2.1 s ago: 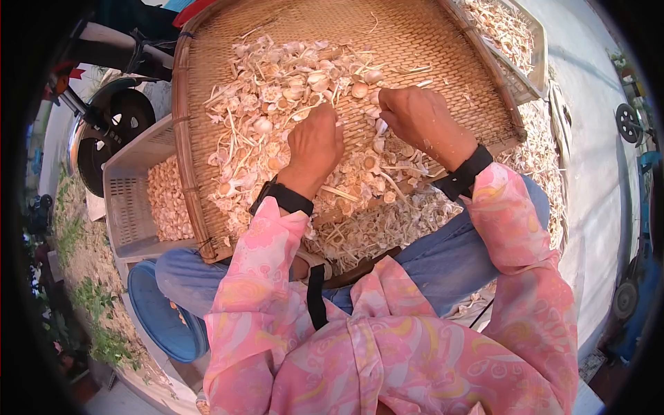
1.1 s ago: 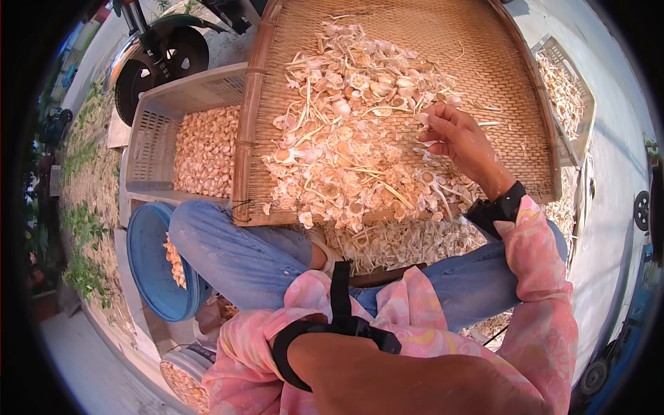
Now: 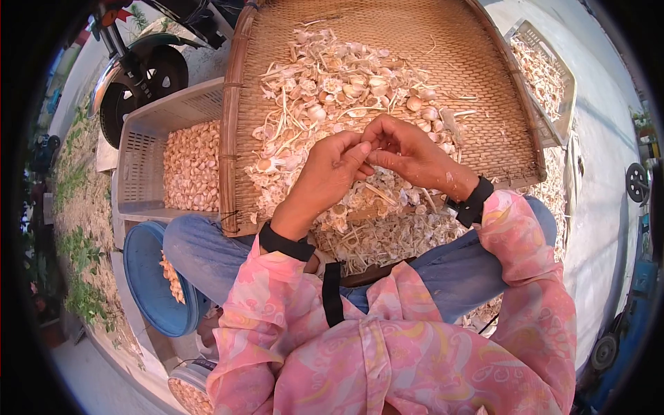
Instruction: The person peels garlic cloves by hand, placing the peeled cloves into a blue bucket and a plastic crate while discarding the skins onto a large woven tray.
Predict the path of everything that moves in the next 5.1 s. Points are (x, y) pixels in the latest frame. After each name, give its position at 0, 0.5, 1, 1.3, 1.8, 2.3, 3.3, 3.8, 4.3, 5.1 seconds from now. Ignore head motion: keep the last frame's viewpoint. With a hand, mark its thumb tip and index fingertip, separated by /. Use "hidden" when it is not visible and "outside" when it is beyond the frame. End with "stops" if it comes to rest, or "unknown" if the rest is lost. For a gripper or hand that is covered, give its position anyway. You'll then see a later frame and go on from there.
small white garlic clove: hidden hidden hidden (411, 125) (401, 133) (395, 127) hidden hidden hidden hidden
left hand: (365, 145)/(368, 143) (227, 125)/(228, 114) (395, 144)/(396, 132) (385, 139)/(389, 127) (352, 131)/(349, 108) (387, 129)/(394, 128) outside (194, 146)/(193, 133) (360, 135)/(358, 118) (363, 125)/(363, 121)
right hand: (368, 157)/(368, 146) (422, 140)/(422, 135) (443, 132)/(441, 125) (423, 136)/(418, 120) (412, 130)/(405, 127) (404, 125)/(399, 123) (371, 147)/(368, 133) (372, 133)/(370, 118) (370, 134)/(366, 125) (381, 122)/(373, 121)

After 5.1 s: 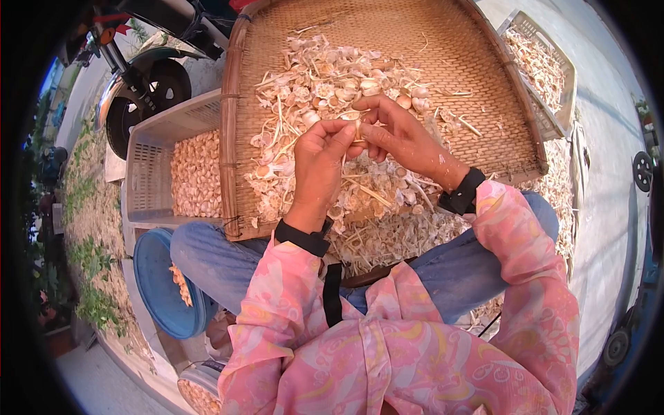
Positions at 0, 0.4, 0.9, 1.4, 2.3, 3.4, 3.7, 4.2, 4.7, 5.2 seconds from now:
white garlic clove cluster: (420, 105) (420, 105) (420, 105) (420, 105) hidden (392, 120) (366, 134) (360, 138) (366, 144) (365, 138)
papery garlic piece: (356, 127) (365, 132) (359, 131) (388, 136) (348, 177) hidden hidden hidden hidden hidden
left hand: (349, 128)/(350, 124) (356, 133)/(354, 133) (353, 126)/(361, 139) (388, 141)/(383, 147) (340, 141)/(363, 141) (153, 234)/(154, 235) (325, 146)/(321, 138) (351, 139)/(353, 133) (355, 146)/(355, 143) (332, 139)/(339, 138)
right hand: (365, 123)/(358, 123) (362, 137)/(362, 128) (370, 111)/(373, 129) (385, 118)/(385, 143) (397, 100)/(379, 120) (395, 127)/(392, 118) (366, 143)/(361, 122) (360, 147)/(361, 139) (358, 160)/(365, 143) (364, 141)/(360, 135)

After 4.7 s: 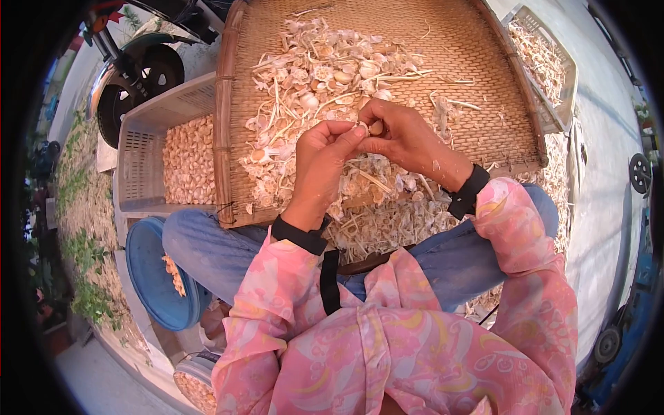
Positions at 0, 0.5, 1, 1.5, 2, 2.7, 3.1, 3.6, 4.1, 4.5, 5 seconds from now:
round tan garlic clove: (357, 98) (357, 98) (357, 98) (357, 98) (357, 98) (357, 98) (357, 98) (357, 98) (357, 98) (351, 122) (340, 114)
white garlic clove cluster: (368, 128) (368, 121) (377, 112) (347, 175) hidden hidden hidden hidden hidden hidden hidden
yellowish garlic clove: hidden hidden hidden (381, 96) (374, 95) (355, 125) (341, 152) (346, 132) (166, 132) hidden hidden
left hand: (357, 129)/(357, 126) (333, 121)/(340, 120) (360, 125)/(364, 146) (332, 135)/(361, 138) (188, 127)/(180, 117) (364, 131)/(361, 125) (333, 125)/(355, 130) (346, 131)/(352, 121) (159, 126)/(166, 119) (148, 246)/(146, 244) (345, 130)/(345, 116)
right hand: (360, 143)/(367, 126) (367, 123)/(363, 118) (380, 106)/(375, 109) (349, 170)/(344, 156) (375, 102)/(378, 90) (382, 93)/(382, 93) (352, 133)/(339, 122) (350, 120)/(359, 122) (382, 106)/(379, 97) (362, 125)/(357, 115) (351, 129)/(356, 119)

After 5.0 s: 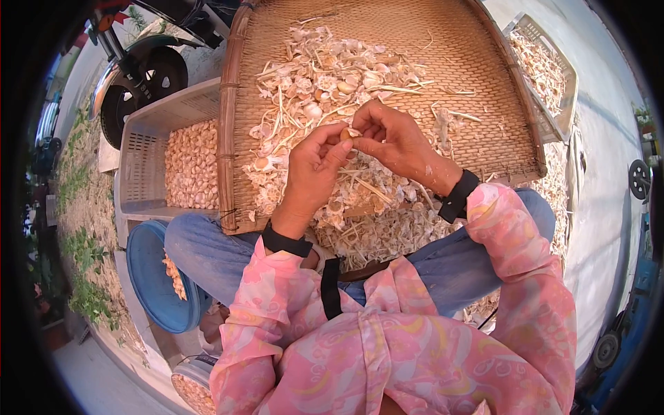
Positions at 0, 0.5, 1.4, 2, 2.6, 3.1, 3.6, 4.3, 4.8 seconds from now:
round tan garlic clove: (348, 135) (310, 227) hidden hidden (224, 148) hidden hidden hidden hidden
pinkish garlic clove: hidden hidden hidden hidden hidden hidden hidden (353, 153) (381, 158)
left hand: (349, 142)/(348, 127) (325, 231)/(389, 179) unknown
right hand: (354, 142)/(360, 131) (408, 90)/(410, 75) (294, 201)/(269, 176) (373, 147)/(369, 140) (364, 139)/(367, 131) (389, 117)/(387, 124) (387, 165)/(388, 172) (358, 154)/(362, 162) (374, 138)/(372, 158)

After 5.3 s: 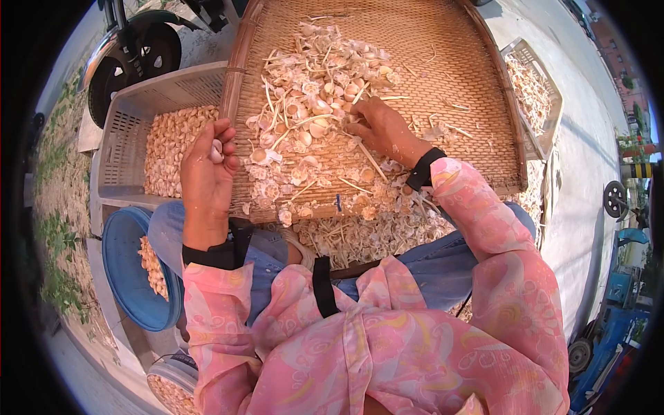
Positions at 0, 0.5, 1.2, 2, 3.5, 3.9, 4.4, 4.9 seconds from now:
pale garlic clove: hidden (367, 152) (345, 159) (355, 139) hidden hidden hidden hidden
slender garlic clove: hidden hidden hidden hidden (324, 112) (317, 135) (163, 139) hidden
left hand: (214, 128)/(228, 122) (372, 154)/(364, 147) (341, 155)/(355, 155) (353, 138)/(351, 137) (320, 134)/(325, 124) (305, 130)/(325, 118) (158, 140)/(159, 128) (340, 124)/(342, 117)
right hand: (354, 125)/(358, 117) (374, 160)/(373, 146) (374, 169)/(375, 164) (358, 146)/(359, 145) (338, 104)/(333, 99) (359, 126)/(350, 118) (383, 113)/(372, 110) (392, 113)/(387, 117)

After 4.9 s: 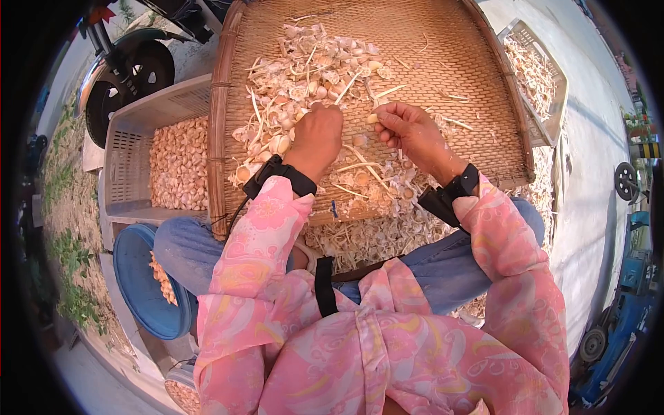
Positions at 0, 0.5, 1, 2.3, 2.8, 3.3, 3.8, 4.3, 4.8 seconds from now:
small cream garlic clove: (371, 118) (357, 127) hidden hidden hidden hidden hidden hidden hidden
cream garlic clove: hidden hidden hidden hidden hidden hidden (277, 144) (286, 157) hidden
yellowish garlic clove: hidden hidden hidden (297, 119) (297, 119) (297, 119) (297, 119) (297, 119) (318, 123)
left hand: (330, 128)/(330, 120) (340, 121)/(348, 126) (369, 145)/(355, 138) (306, 167)/(301, 161) (239, 191)/(242, 185) (263, 177)/(269, 171) (261, 152)/(261, 141) (273, 142)/(290, 141) (291, 139)/(293, 129)
right hand: (379, 113)/(376, 118) (363, 117)/(357, 121) (389, 128)/(387, 119) (367, 144)/(366, 137) (198, 182)/(205, 159) (301, 173)/(312, 174) (304, 137)/(292, 132) (296, 149)/(297, 150) (316, 129)/(315, 124)

